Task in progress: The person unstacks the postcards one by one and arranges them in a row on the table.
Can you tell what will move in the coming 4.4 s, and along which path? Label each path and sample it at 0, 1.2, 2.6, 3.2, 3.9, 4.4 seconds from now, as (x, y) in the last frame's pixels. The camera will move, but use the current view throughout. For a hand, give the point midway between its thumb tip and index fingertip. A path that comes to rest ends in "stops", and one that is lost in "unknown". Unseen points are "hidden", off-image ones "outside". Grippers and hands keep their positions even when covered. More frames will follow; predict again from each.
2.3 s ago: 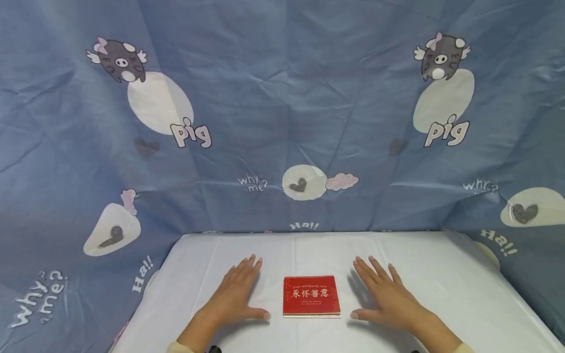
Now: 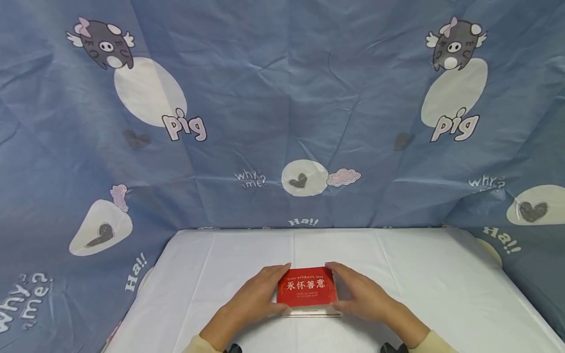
red postcard with one line of large Chinese characters: (307, 286) (285, 250) (266, 246) stops
left hand: (285, 286) (264, 250) (249, 246) (248, 248) (246, 247) (259, 245)
right hand: (322, 285) (296, 248) (277, 247) (278, 249) (282, 250) (287, 247)

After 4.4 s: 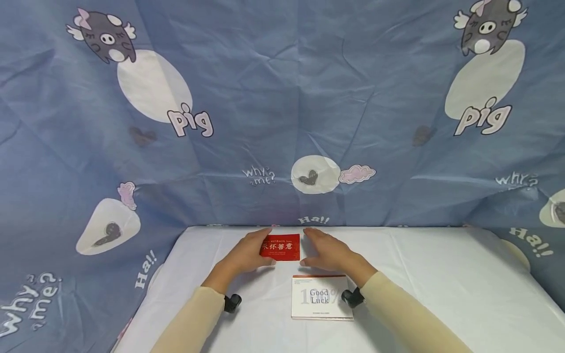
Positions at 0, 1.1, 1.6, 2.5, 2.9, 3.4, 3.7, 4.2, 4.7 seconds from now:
white Good Luck postcard: (320, 296) (320, 296) (320, 296) (321, 297) (321, 297) (321, 298) (323, 292) (330, 271) (332, 256)
left hand: (268, 244) (305, 277) (304, 295) (304, 300) (304, 300) (306, 300) (309, 293) (316, 272) (318, 258)
right hand: (297, 246) (314, 282) (325, 297) (328, 299) (328, 299) (329, 299) (331, 293) (339, 271) (340, 255)

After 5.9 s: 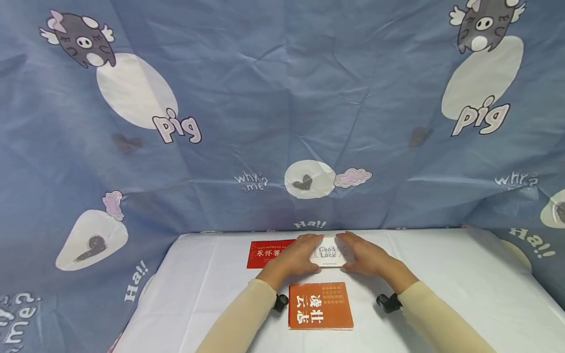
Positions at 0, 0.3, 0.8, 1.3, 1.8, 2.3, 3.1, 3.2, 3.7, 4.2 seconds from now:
left hand: (316, 252) (316, 254) (315, 253) (314, 252) (313, 246) (322, 253) (307, 302) (303, 303) stops
right hand: (334, 252) (334, 252) (334, 253) (335, 252) (335, 250) (327, 265) (324, 304) stops

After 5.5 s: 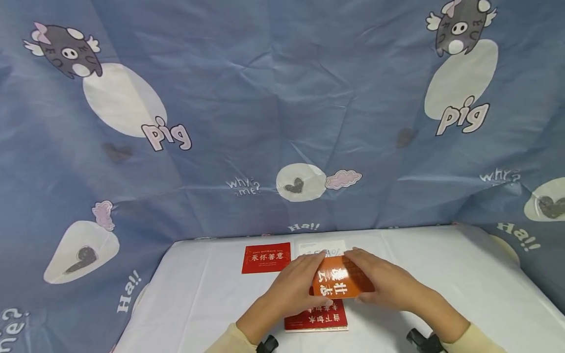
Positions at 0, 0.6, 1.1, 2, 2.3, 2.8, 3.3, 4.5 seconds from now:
orange postcard with white Chinese characters: (340, 277) (362, 255) (374, 247) stops
left hand: (323, 276) (345, 254) (358, 245) (360, 247) (359, 249) (358, 250) (357, 240) (305, 295)
right hand: (345, 276) (366, 254) (377, 245) (373, 247) (374, 249) (376, 251) (374, 241) (326, 306)

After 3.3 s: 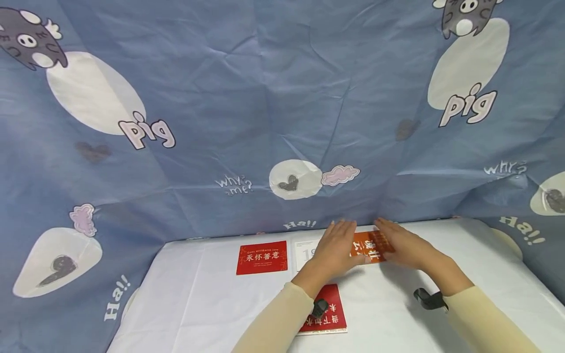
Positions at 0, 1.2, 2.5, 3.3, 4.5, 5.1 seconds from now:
red postcard with two lines of white Chinese characters: (327, 312) (327, 312) (310, 309) (312, 307) (357, 285) (379, 278)
left hand: (355, 239) (302, 299) (291, 311) (292, 309) (336, 285) (356, 279)
right hand: (373, 239) (324, 310) (319, 312) (321, 310) (366, 288) (387, 281)

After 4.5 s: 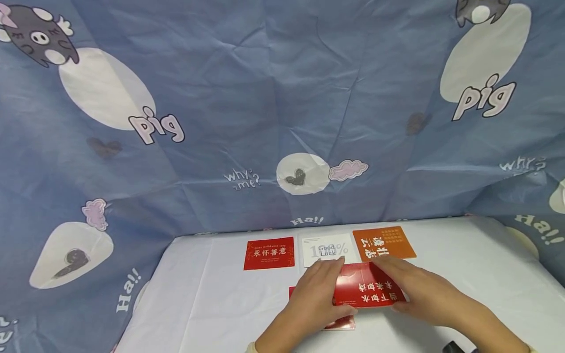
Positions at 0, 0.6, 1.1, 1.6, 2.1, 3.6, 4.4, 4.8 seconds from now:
red postcard with two lines of white Chinese characters: (365, 284) (388, 278) (395, 281) (397, 284) (398, 285) stops
left hand: (343, 282) (364, 277) (375, 280) (379, 284) (381, 284) (372, 287) (304, 304) (298, 310)
right hand: (374, 286) (396, 280) (408, 282) (409, 285) (406, 284) (401, 283) (351, 303) (337, 311)

